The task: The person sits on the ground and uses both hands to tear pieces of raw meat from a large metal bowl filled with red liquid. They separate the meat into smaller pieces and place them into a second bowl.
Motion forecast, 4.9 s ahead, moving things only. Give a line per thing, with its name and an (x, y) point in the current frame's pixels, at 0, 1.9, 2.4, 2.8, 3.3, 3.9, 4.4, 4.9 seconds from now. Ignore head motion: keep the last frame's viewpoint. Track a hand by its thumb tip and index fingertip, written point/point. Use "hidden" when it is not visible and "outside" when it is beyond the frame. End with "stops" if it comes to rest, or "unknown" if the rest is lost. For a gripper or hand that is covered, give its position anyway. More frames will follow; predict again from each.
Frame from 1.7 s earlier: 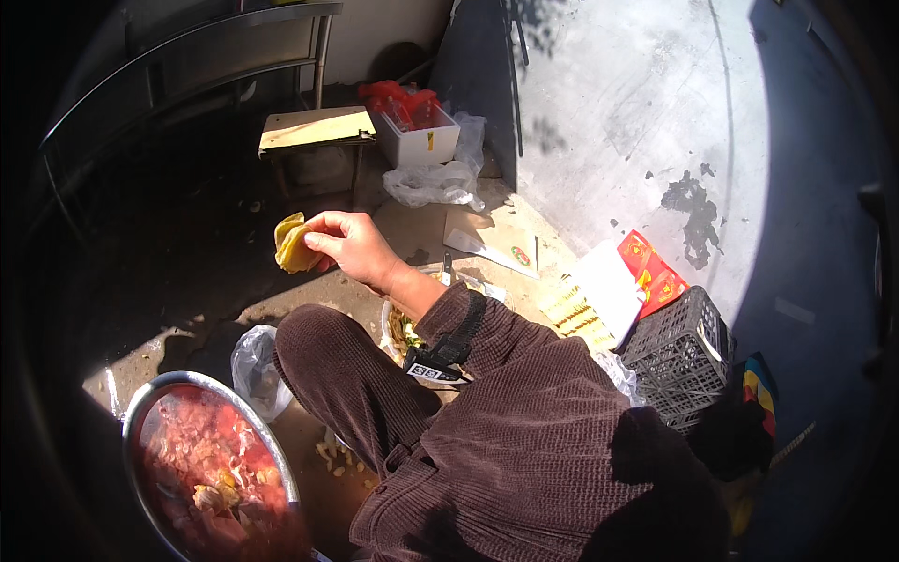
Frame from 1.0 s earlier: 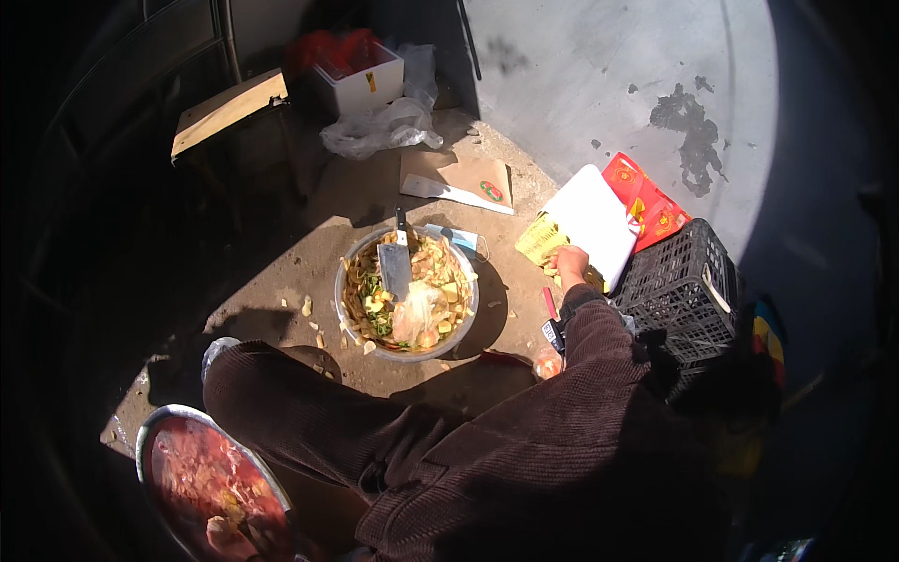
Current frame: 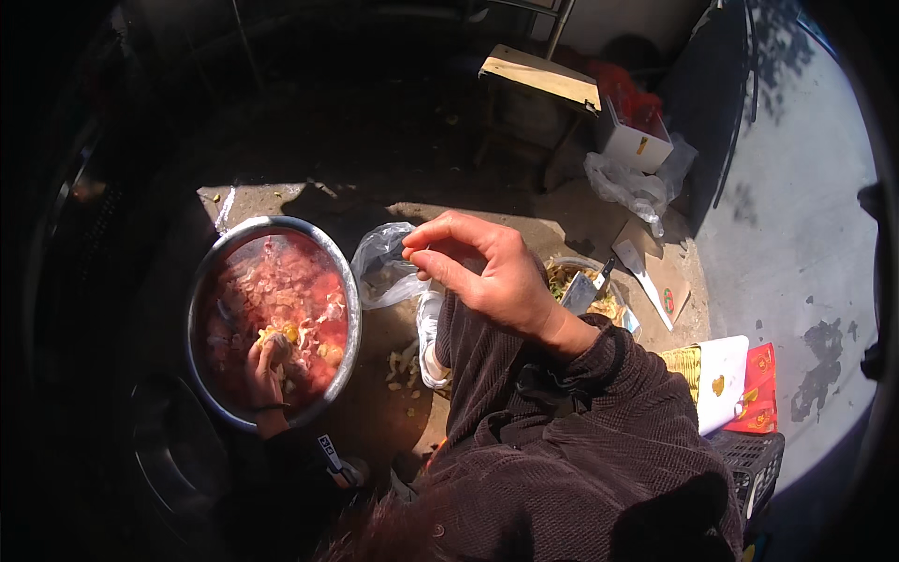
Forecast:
pale pink piece of raw gizzard: (277, 351) (301, 353) (305, 351) (304, 346) (303, 345) (310, 340) (334, 338) (321, 348)
left hand: (270, 346)/(271, 333) (298, 346)/(286, 362) (297, 347)/(288, 361) (294, 347)/(286, 362) (296, 348)/(287, 362) (306, 343)/(306, 347) (335, 342)/(332, 344) (317, 346)/(321, 344)
right hand: (424, 262)/(416, 249) (305, 341)/(305, 340) (312, 341)/(311, 339) (312, 341)/(304, 335) (313, 339)/(304, 334) (318, 342)/(307, 335) (336, 333)/(336, 332) (319, 336)/(311, 331)

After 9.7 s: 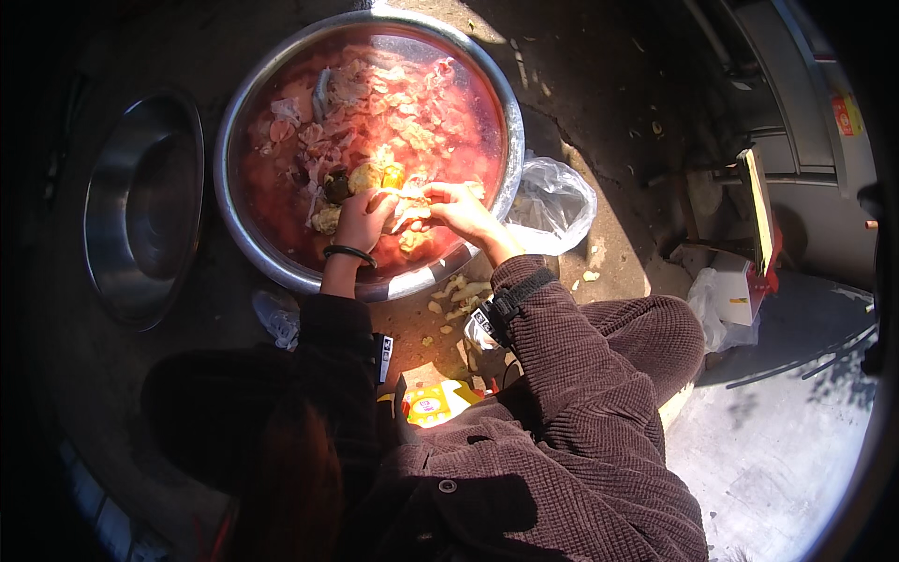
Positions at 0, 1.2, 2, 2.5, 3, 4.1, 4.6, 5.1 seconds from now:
pale pink piece of raw gizzard: (407, 211) (407, 202) (412, 207) (411, 206) (409, 199) (415, 187) (395, 202) (374, 185)
left hand: (392, 199)/(393, 197) (411, 229)/(409, 222) (410, 206)/(415, 193) (390, 192)/(397, 187) (402, 197)/(406, 195) (394, 193)/(397, 180) (402, 194)/(410, 200) (376, 189)/(370, 184)
right hand: (421, 204)/(413, 201) (432, 226)/(432, 212) (419, 176)/(417, 176) (430, 181)/(422, 183) (415, 182)/(412, 182) (433, 170)/(423, 172) (430, 182)/(435, 173) (412, 186)/(415, 182)

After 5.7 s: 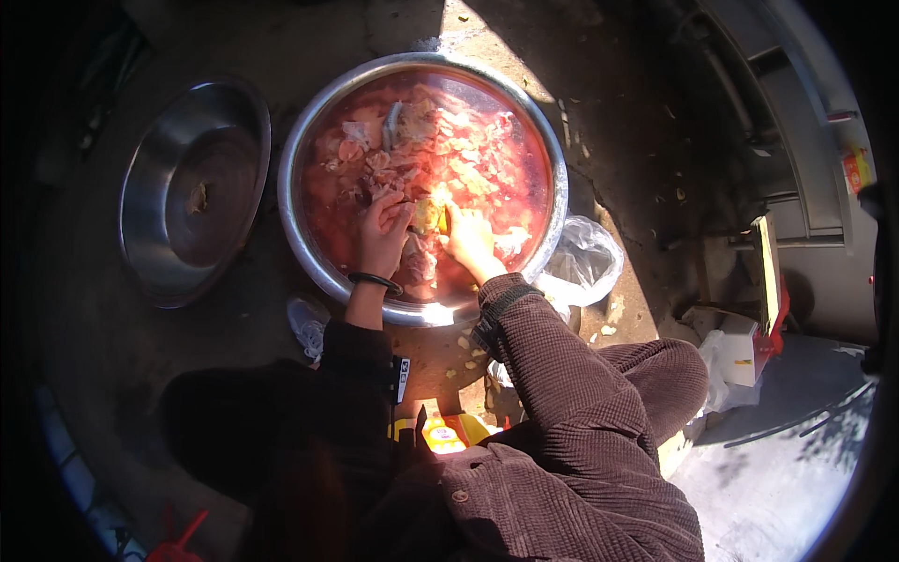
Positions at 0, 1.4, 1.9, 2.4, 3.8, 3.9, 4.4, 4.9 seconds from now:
raw gizzard with yellow lining: (440, 219) (455, 219) (449, 221) (459, 242) (447, 226) stops
left hand: (408, 208)/(400, 197) (435, 227)/(439, 221) (437, 230)/(440, 218) (440, 236)/(446, 231) (450, 230)/(439, 220) stops
right hand: (443, 231)/(450, 206) (465, 231)/(468, 211) (466, 229)/(466, 208) (475, 243)/(470, 217) (464, 235)/(463, 232) stops

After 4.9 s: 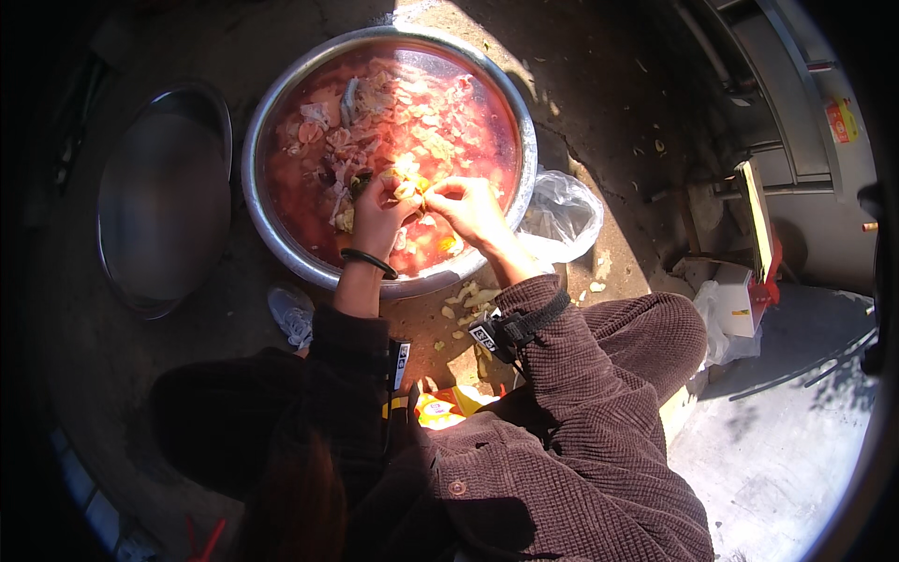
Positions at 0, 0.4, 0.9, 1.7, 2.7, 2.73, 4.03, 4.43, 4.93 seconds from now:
left hand: (417, 196)/(405, 184) (417, 202)/(402, 186) (413, 203)/(401, 182) (414, 212)/(402, 173) (407, 203)/(398, 166) (406, 201)/(397, 169) (407, 205)/(406, 196) (413, 201)/(414, 196) (414, 198)/(417, 183)
right hand: (428, 198)/(429, 198) (423, 205)/(431, 202) (423, 205)/(426, 201) (417, 216)/(428, 212) (421, 198)/(434, 195) (421, 196)/(434, 195) (421, 202)/(423, 194) (429, 186)/(432, 188) (429, 178)/(432, 182)

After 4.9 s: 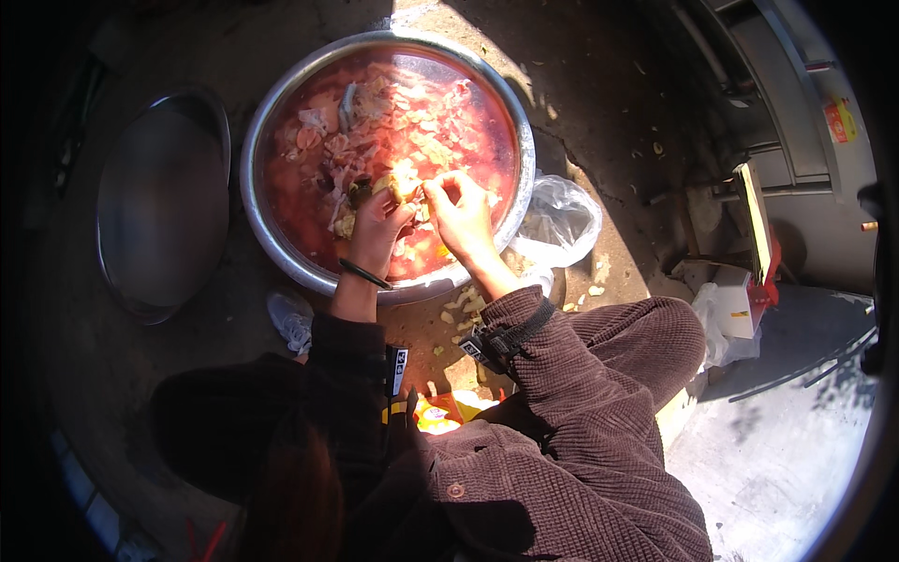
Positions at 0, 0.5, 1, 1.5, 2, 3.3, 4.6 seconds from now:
raw gizzard with yellow lining: (413, 201) (409, 189) (409, 194) (404, 188) (410, 196) (411, 202) (408, 183)
left hand: (412, 204)/(415, 190) (411, 200)/(407, 196) (397, 197)/(401, 193) (392, 197)/(397, 190) (396, 195)/(399, 189) (390, 195)/(399, 184) (407, 201)/(407, 179)
right hand: (427, 184)/(430, 188) (420, 201)/(431, 195) (427, 187)/(432, 190) (408, 206)/(424, 193) (433, 186)/(437, 189) (425, 187)/(424, 188) (422, 197)/(434, 191)

